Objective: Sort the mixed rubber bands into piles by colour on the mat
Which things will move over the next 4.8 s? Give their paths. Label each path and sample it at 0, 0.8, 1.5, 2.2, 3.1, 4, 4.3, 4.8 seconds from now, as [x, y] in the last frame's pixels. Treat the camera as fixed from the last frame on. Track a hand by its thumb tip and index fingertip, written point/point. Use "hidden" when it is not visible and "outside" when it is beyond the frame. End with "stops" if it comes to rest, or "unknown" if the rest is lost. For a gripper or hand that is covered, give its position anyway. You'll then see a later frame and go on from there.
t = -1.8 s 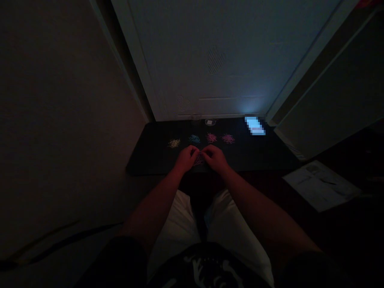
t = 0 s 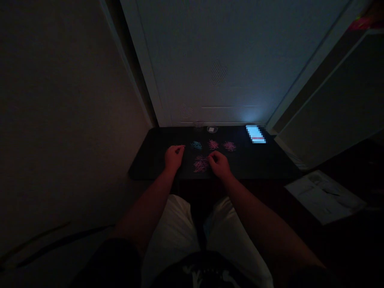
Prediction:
left hand: [183, 148]/[185, 147] [169, 147]/[170, 144] [183, 157]/[185, 154] [200, 162]/[200, 162] [195, 158]/[195, 160] [199, 163]/[198, 164] stops
right hand: [209, 157]/[210, 160] [231, 161]/[227, 155] [231, 155]/[229, 157] [206, 161]/[205, 162] [208, 159]/[207, 160] [204, 163]/[203, 165] [206, 161]/[205, 164] [202, 163]/[200, 164]

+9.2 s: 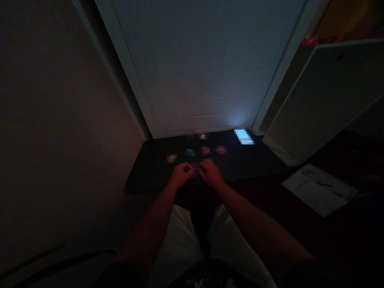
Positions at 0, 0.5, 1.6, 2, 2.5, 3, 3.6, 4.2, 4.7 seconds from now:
left hand: [194, 170]/[192, 172] [191, 159]/[190, 160] [185, 172]/[186, 169] [191, 175]/[191, 172] [194, 172]/[193, 170] [192, 171]/[192, 173] [193, 172]/[193, 173] [191, 170]/[191, 171] [190, 170]/[191, 171]
right hand: [199, 169]/[198, 170] [210, 162]/[207, 160] [193, 178]/[192, 168] [198, 170]/[195, 169] [205, 163]/[202, 162] [213, 164]/[208, 164] [206, 171]/[206, 172] [204, 168]/[204, 167] [204, 172]/[203, 173]

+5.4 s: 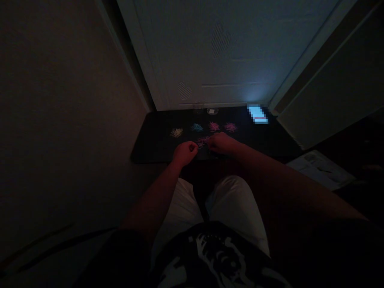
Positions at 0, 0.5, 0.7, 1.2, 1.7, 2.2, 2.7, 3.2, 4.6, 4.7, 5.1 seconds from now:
left hand: [197, 149]/[197, 149] [208, 158]/[212, 157] [213, 160]/[218, 160] [203, 148]/[207, 145] [203, 141]/[206, 141] [202, 142]/[205, 139] [202, 141]/[204, 140] [193, 143]/[195, 141] [196, 147]/[197, 143] stops
right hand: [212, 149]/[211, 150] [210, 143]/[209, 144] [211, 140]/[210, 143] [213, 139]/[212, 141] [208, 140]/[208, 141] [209, 140]/[208, 141] [209, 140]/[208, 141] [203, 147]/[201, 148] [207, 143]/[206, 143] [205, 143]/[205, 144] [205, 144]/[203, 145]

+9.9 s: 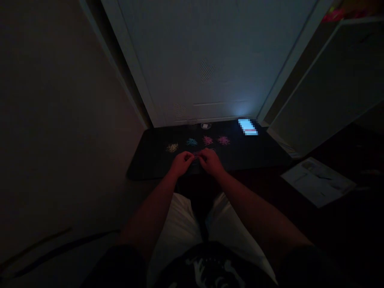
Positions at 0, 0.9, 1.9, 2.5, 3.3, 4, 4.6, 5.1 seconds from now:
left hand: [194, 158]/[194, 158] [195, 158]/[194, 158] [195, 158]/[194, 157] [195, 159]/[194, 159] [195, 159]/[194, 159] [194, 158]/[194, 159] [180, 151]/[181, 153] [183, 152]/[183, 154]

